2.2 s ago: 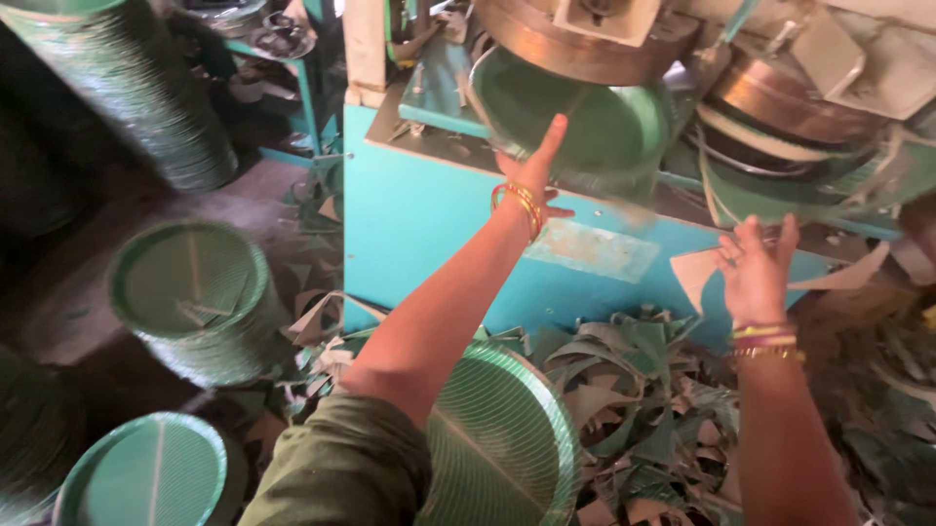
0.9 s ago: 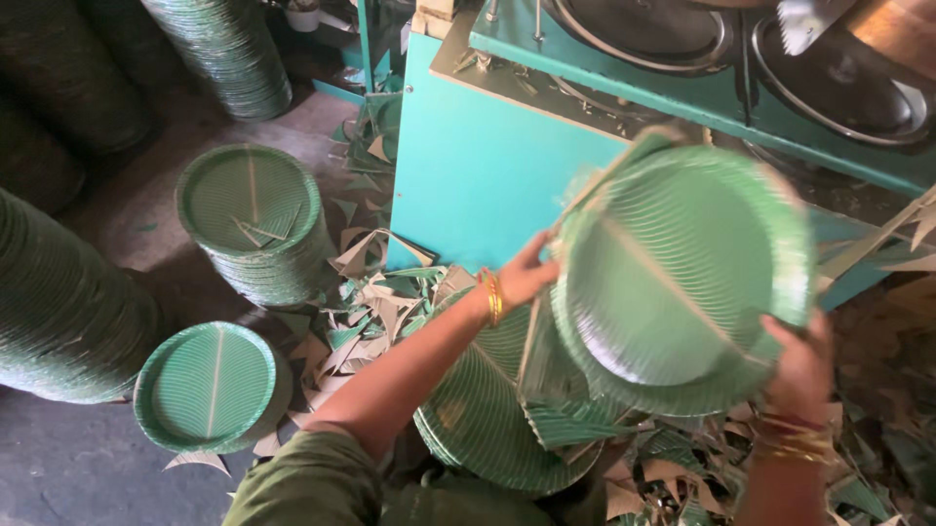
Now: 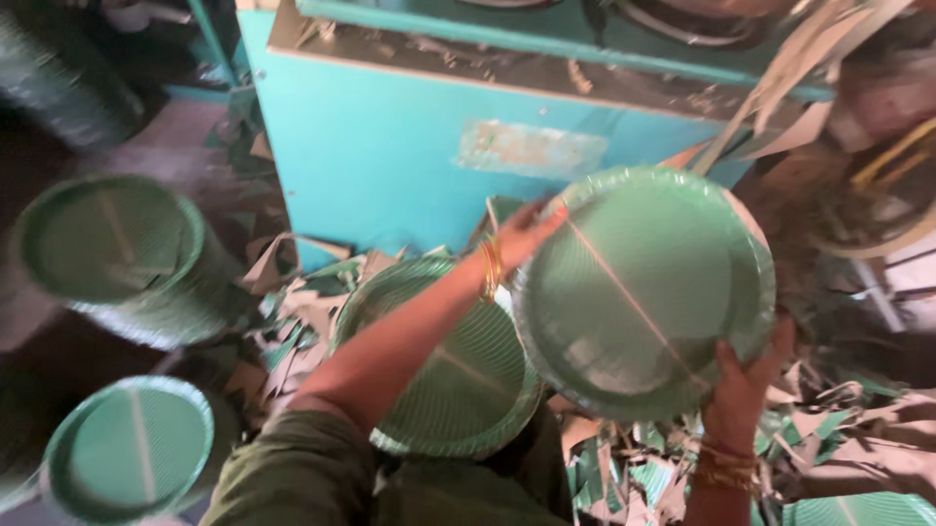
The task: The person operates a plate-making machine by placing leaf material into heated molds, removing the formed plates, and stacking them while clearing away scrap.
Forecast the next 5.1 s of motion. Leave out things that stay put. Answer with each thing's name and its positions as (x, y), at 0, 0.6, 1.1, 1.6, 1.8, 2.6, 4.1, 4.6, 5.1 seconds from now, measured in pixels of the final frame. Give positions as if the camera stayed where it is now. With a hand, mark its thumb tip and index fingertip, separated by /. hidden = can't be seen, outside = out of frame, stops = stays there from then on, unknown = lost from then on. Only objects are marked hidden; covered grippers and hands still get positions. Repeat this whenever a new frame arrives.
green leaf-pattern plate: (645, 289) (536, 285) (502, 302) (444, 329) (446, 330) (184, 318) hidden hidden hidden
short stack of green plates: (436, 358) (436, 358) (436, 358) (434, 342) (429, 344) (67, 366) hidden hidden hidden
bunch of tan scrap strips: (768, 88) (768, 88) (768, 88) (768, 88) (768, 88) hidden (736, 95) (771, 112) (814, 141)
left hand: (559, 209)/(553, 193) (439, 167)/(428, 142) (411, 246)/(386, 225) (370, 276)/(353, 254) (374, 299)/(351, 271) (92, 396)/(96, 397) (401, 377)/(352, 325) unknown
right hand: (723, 346)/(780, 315) (630, 303)/(652, 276) (639, 283)/(632, 296) (650, 298)/(649, 293) (555, 311)/(551, 294) (314, 284)/(254, 280) (692, 153)/(728, 144) (792, 68)/(810, 63) outside

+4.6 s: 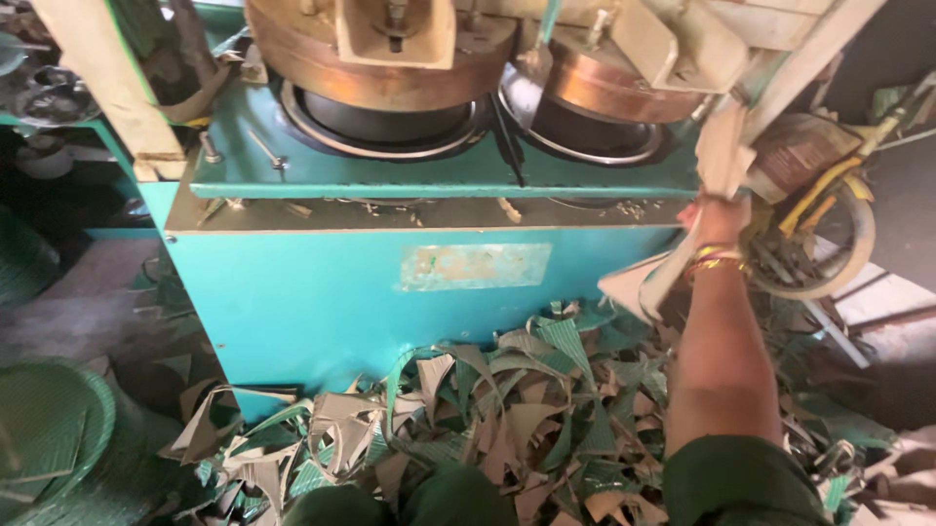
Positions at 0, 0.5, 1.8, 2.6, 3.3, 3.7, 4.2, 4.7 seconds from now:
bunch of tan scrap strips: (690, 234) (735, 276) hidden hidden hidden hidden hidden hidden
right hand: (701, 182)/(717, 175) (867, 269)/(870, 260) (503, 237)/(515, 199) outside outside outside outside outside

